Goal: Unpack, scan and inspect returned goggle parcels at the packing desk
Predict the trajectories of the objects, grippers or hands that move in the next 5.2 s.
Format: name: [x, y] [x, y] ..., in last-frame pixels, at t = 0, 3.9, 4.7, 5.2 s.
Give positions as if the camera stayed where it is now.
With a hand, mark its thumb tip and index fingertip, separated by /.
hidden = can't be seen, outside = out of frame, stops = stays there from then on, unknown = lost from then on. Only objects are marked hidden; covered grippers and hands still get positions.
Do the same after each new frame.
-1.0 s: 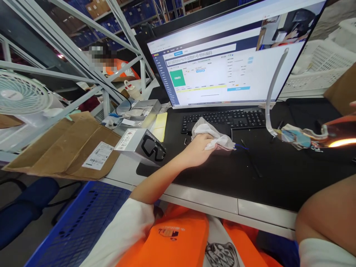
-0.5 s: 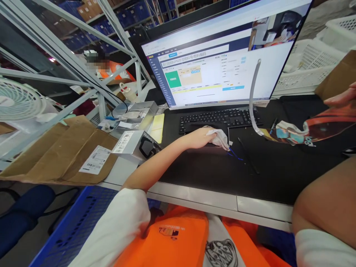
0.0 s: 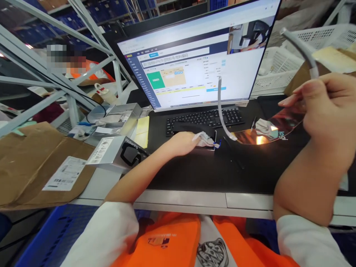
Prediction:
mirrored goggles with grey arms: [273, 130] [209, 145] [180, 135] [192, 143]
small crumpled white wipe: [266, 128] hidden [193, 135] [207, 122]
white cloth pouch: [205, 139] [194, 137] stops
left hand: [199, 136]/[197, 142] [210, 147]/[214, 134] [194, 127]/[200, 118] [194, 132]/[196, 120]

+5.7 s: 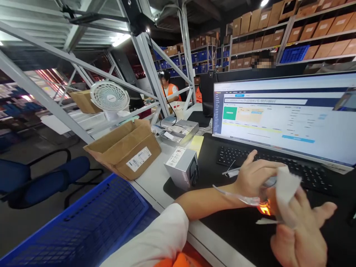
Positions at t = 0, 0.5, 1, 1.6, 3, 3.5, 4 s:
mirrored goggles with grey arms: [268, 199] [265, 195] [281, 205] [269, 192] hidden [309, 198] hidden
small crumpled white wipe: [285, 191] [279, 185] [284, 189] [292, 195] hidden hidden [304, 186]
left hand: [281, 182]/[282, 173] [280, 178]/[283, 170] [289, 187]/[290, 178] [296, 198]/[296, 176] [300, 205]/[291, 175] [289, 191]/[296, 176] [282, 183]/[289, 173]
right hand: [279, 216]/[275, 192] [274, 215]/[264, 196] unknown

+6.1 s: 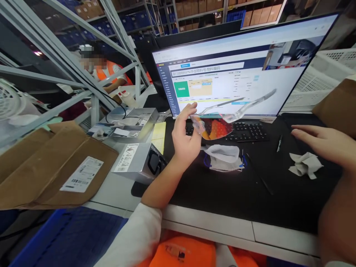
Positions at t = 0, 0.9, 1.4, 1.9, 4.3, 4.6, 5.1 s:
mirrored goggles with grey arms: [212, 128] [178, 114] [187, 117] hidden [231, 152] [234, 155] [226, 149]
large white tissue: hidden hidden hidden outside [247, 135] [247, 140] outside
left hand: [199, 122]/[197, 108] [187, 110]/[191, 107] [200, 110]/[193, 102] unknown
right hand: [292, 132]/[291, 128] outside unknown

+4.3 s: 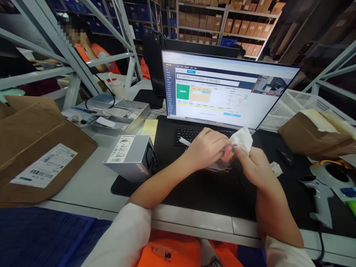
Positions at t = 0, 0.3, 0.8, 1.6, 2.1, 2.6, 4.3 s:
mirrored goggles with grey arms: [227, 153] [229, 155] [224, 149] [216, 138] [193, 129] [225, 149] [215, 147]
large white tissue: [241, 139] [241, 144] [313, 125] [233, 134] [247, 132] [272, 135] [234, 135]
right hand: [234, 147]/[233, 158] [238, 147]/[247, 166] [355, 128]/[343, 120] [211, 150]/[210, 133] [250, 129]/[243, 129] [259, 142]/[246, 132] [211, 153]/[209, 138]

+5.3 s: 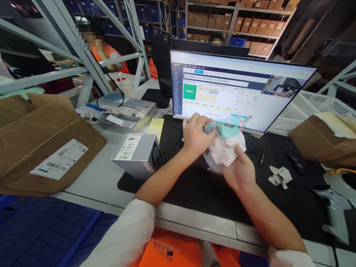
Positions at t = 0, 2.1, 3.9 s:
mirrored goggles with grey arms: [221, 130] [230, 149] [227, 152]
large white tissue: [225, 148] [287, 136] [257, 146]
left hand: [212, 127]/[211, 124] [231, 143]/[233, 140] [236, 146]/[234, 145]
right hand: [235, 142]/[222, 130] [274, 148]/[267, 131] [267, 135]/[264, 140]

